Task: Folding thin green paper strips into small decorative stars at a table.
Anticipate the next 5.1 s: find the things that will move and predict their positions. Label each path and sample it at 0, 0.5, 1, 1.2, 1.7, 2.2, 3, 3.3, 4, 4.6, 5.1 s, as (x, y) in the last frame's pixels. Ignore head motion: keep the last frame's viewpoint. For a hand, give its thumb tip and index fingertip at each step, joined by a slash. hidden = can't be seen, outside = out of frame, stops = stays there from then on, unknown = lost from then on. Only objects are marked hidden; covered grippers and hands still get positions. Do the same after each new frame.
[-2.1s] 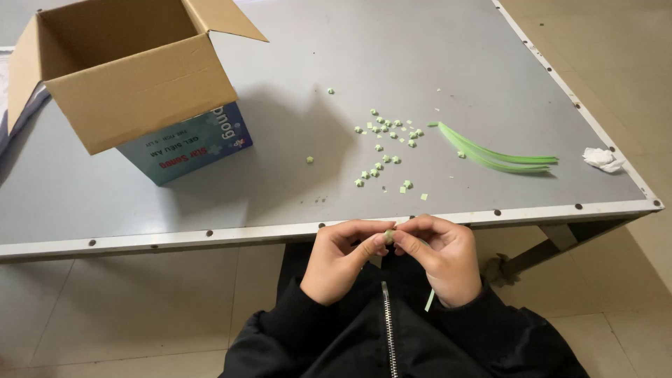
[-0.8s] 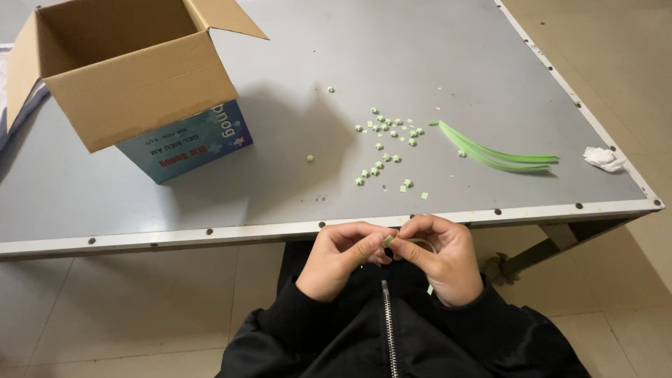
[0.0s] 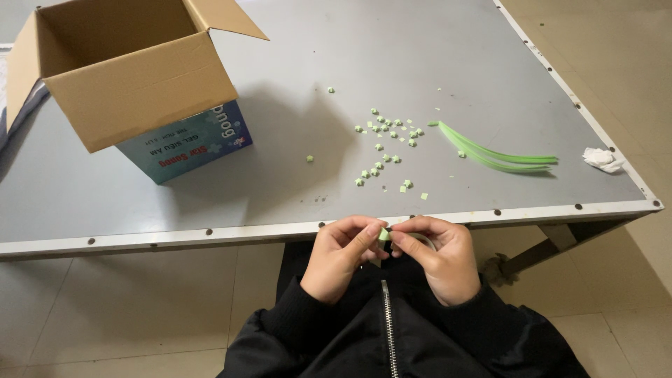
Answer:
left hand: (378, 225)/(384, 224) (390, 238)/(392, 229) (381, 231)/(380, 222) (380, 231)/(383, 225) (382, 236)/(390, 235) (398, 247)/(396, 225) (382, 229)/(382, 223) stops

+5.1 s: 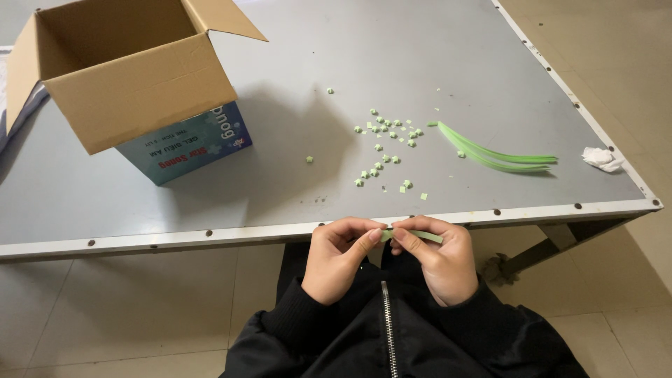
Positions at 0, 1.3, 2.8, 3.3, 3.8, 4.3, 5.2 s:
left hand: (380, 231)/(383, 224) (381, 226)/(384, 223) (387, 241)/(390, 230) (391, 241)/(395, 230) (381, 227)/(387, 222) stops

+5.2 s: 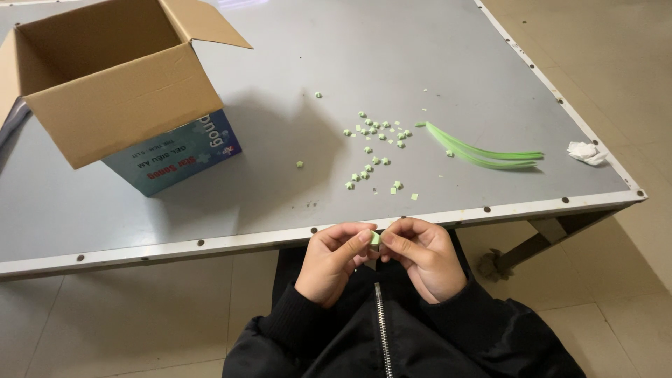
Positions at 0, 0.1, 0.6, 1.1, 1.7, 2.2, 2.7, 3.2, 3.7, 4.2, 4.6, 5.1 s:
left hand: (371, 231)/(376, 226) (374, 230)/(380, 227) (382, 241)/(387, 229) (380, 238)/(378, 225) (381, 245)/(386, 234) (379, 247)/(387, 239) (373, 236)/(372, 228) (373, 238)/(363, 224) (378, 240)/(372, 216) (371, 238)/(368, 237) (367, 240)/(372, 246) (368, 242)/(371, 248)
right hand: (384, 234)/(384, 236) (384, 235)/(383, 236) (382, 235)/(387, 237) (386, 230)/(384, 236) (384, 237)/(382, 242) (386, 240)/(383, 243) (388, 231)/(386, 235) (371, 248)/(374, 228) (376, 246)/(381, 230) (374, 250)/(379, 240) (379, 251)/(390, 242) (378, 254)/(388, 243)

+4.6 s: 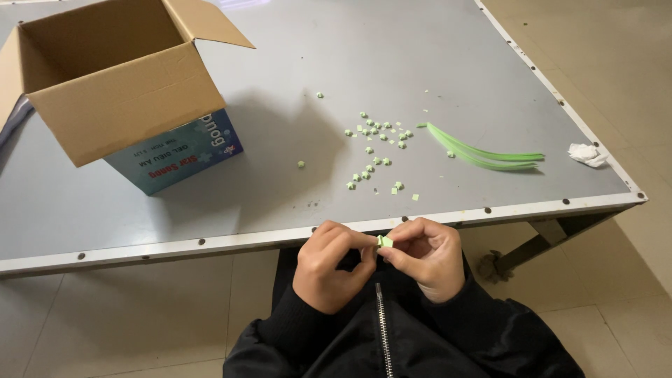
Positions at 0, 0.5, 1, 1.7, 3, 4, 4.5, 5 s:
light green paper strip star: (385, 242) (383, 244) (385, 251) (381, 257) (380, 257) (385, 251) (382, 248) (379, 246)
left hand: (369, 240)/(374, 246) (369, 242)/(373, 247) (376, 249)/(381, 246) (380, 265)/(379, 249) (370, 250)/(376, 246) (379, 244)/(377, 245) stops
right hand: (381, 251)/(392, 242) (380, 254)/(389, 243) (380, 259)/(390, 253) (378, 272)/(389, 256) (373, 268)/(386, 253) (376, 260)/(388, 248) (376, 258)/(384, 243) (385, 245)/(381, 248)

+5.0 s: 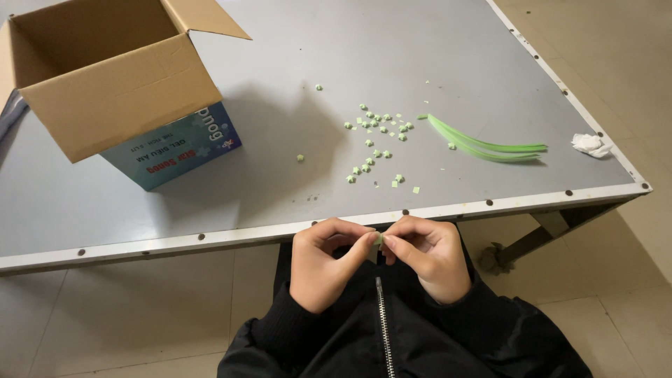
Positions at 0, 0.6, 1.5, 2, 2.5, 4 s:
light green paper strip star: (378, 240) (373, 251) (372, 257) (374, 262) (373, 254) (368, 253)
left hand: (379, 236)/(373, 229) (380, 256)/(383, 245) (376, 260)/(379, 248) (377, 264)/(377, 254) (377, 256)/(379, 246) (374, 258)/(378, 243)
right hand: (384, 239)/(381, 242) (384, 247)/(384, 252) (381, 256)/(379, 255) (381, 256)/(380, 257) (382, 253)/(377, 255) (379, 250)/(372, 252)

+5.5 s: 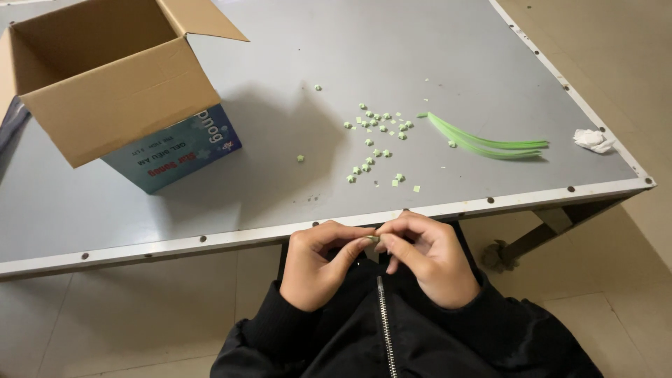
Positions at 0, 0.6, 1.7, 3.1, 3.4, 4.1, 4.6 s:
light green paper strip star: (373, 238) (378, 241) (373, 232) (376, 241) (377, 240) (375, 241) (379, 252)
left hand: (369, 241)/(372, 231) (375, 242)/(375, 241) (368, 231)/(367, 229) (362, 236)/(364, 239) (362, 236)/(363, 241) (359, 236)/(359, 242) (365, 244)/(366, 251)
right hand: (384, 237)/(377, 236) (385, 237)/(383, 250) (368, 239)/(368, 221) (374, 244)/(373, 230) (373, 246)/(371, 230) (371, 246)/(370, 232) (380, 261)/(374, 241)

